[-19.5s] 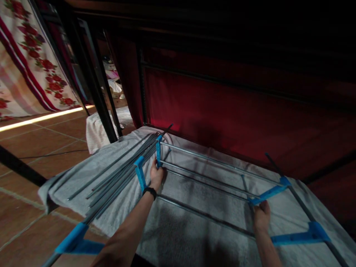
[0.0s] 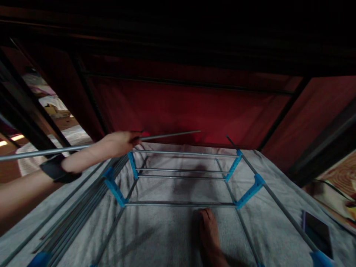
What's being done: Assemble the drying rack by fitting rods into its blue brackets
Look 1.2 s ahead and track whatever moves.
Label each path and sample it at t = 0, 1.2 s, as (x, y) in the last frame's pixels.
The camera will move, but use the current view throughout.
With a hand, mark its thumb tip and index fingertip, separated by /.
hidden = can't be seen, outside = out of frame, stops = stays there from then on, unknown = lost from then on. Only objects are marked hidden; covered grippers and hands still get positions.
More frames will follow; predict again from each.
gray metal rod: (108, 145) (182, 181)
left hand: (139, 142)/(138, 139) (183, 185)/(184, 188)

